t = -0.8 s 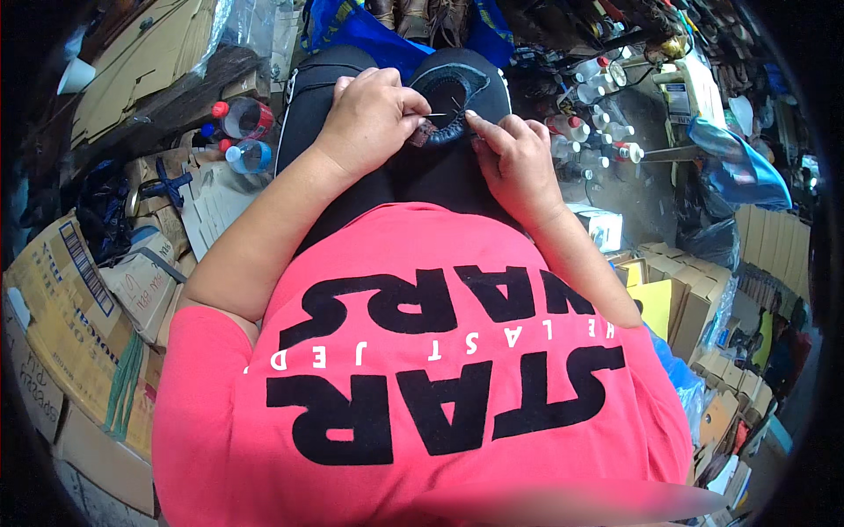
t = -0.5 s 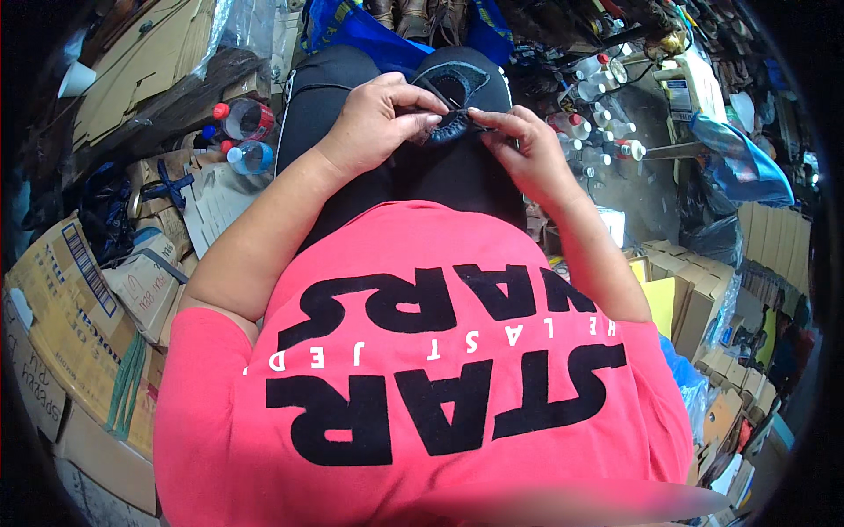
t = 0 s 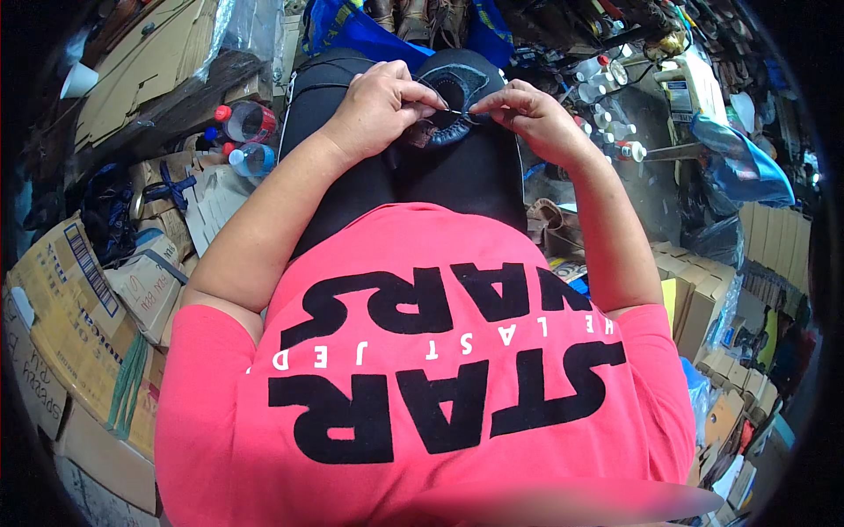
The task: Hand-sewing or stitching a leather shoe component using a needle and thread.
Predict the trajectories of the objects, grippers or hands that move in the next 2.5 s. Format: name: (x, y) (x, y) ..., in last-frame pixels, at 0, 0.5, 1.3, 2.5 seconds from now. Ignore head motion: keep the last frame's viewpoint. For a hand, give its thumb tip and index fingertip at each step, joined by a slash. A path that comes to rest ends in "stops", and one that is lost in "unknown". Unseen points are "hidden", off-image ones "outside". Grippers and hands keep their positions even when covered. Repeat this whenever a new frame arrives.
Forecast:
sewing needle with thread: (459, 112) (461, 112) (461, 110) (527, 92)
right hand: (504, 122)/(474, 109) (500, 120)/(475, 109) (483, 130)/(473, 107) (532, 94)/(535, 96)

